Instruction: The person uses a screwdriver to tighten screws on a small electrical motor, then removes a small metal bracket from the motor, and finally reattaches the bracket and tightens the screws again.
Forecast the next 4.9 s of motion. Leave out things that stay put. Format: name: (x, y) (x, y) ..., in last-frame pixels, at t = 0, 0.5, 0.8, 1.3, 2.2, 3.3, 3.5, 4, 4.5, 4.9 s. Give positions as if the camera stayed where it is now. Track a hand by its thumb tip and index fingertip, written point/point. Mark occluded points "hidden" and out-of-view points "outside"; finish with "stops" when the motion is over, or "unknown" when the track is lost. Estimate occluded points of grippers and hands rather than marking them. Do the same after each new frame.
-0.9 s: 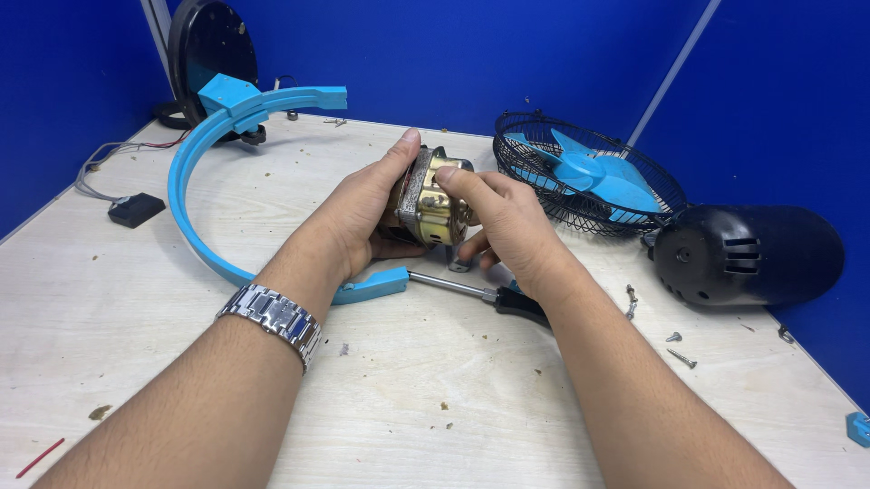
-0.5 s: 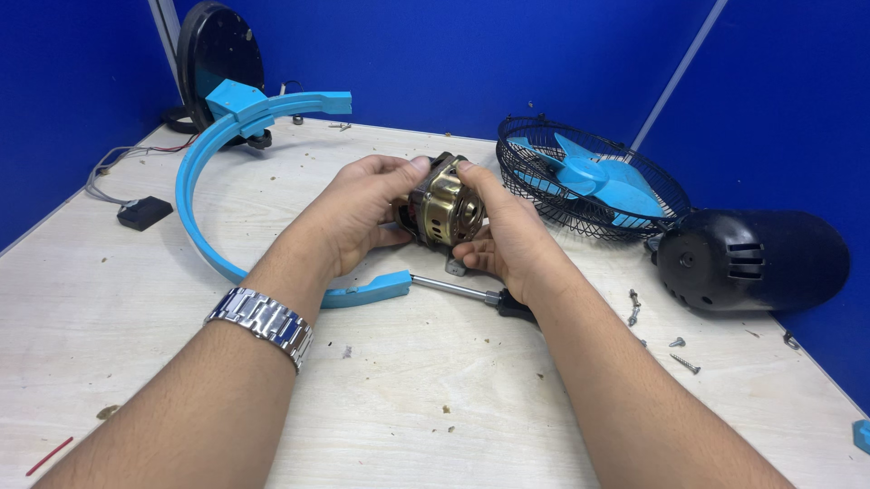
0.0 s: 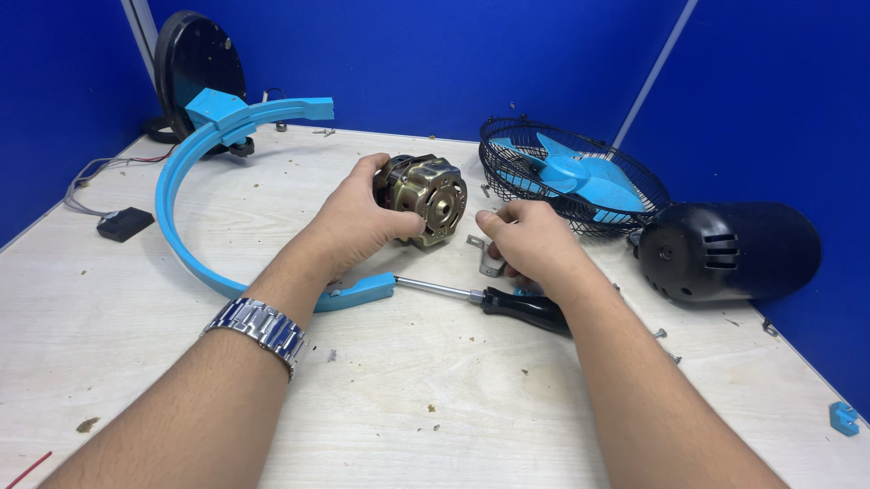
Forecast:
black-handled screwdriver: (491, 300) (522, 321) (536, 341) (534, 333) (481, 254) (497, 253) (497, 252) (487, 249) (495, 241) (485, 247)
left hand: (419, 232)/(388, 160) (421, 234)/(386, 159) (423, 232)/(388, 160) (415, 208)/(381, 143) (433, 196)/(437, 228) (434, 221)/(391, 176) (433, 221)/(390, 176) (432, 225)/(391, 176) stops
right hand: (476, 217)/(489, 235) (548, 314)/(556, 313) (536, 331)/(548, 314) (536, 360)/(550, 329) (494, 301)/(495, 253) (510, 304)/(504, 262) (514, 308)/(508, 267) (505, 308)/(492, 260) (537, 291)/(515, 295) (514, 308)/(490, 287)

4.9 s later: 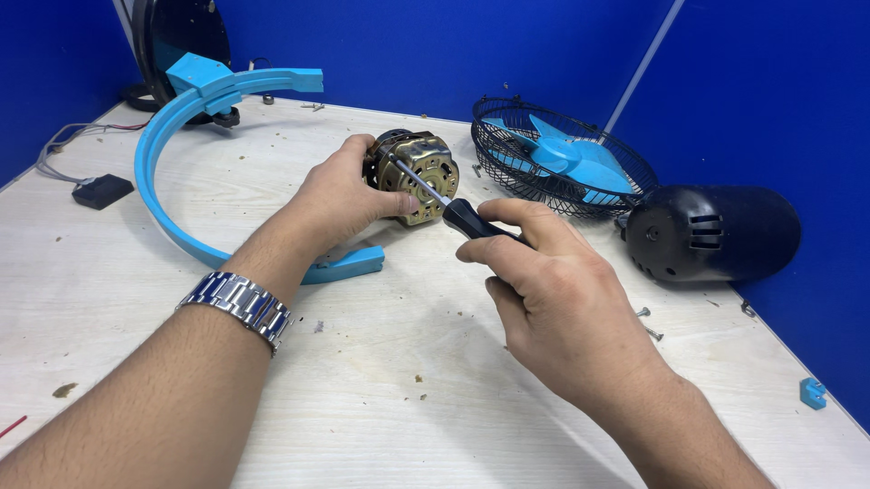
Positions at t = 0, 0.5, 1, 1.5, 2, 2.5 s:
black-handled screwdriver: (466, 219) (459, 214) (465, 197) (461, 194) (432, 217) (422, 221)
left hand: (417, 203)/(377, 147) (421, 194)/(403, 140) (418, 183)/(403, 164) (424, 185)/(407, 166) (403, 188)/(413, 159) (398, 179)/(402, 173)
right hand: (494, 281)/(470, 260) (474, 264)/(480, 200) (488, 236)/(528, 200) (504, 244)/(483, 222) (490, 280)/(438, 236) (421, 269)/(447, 223)

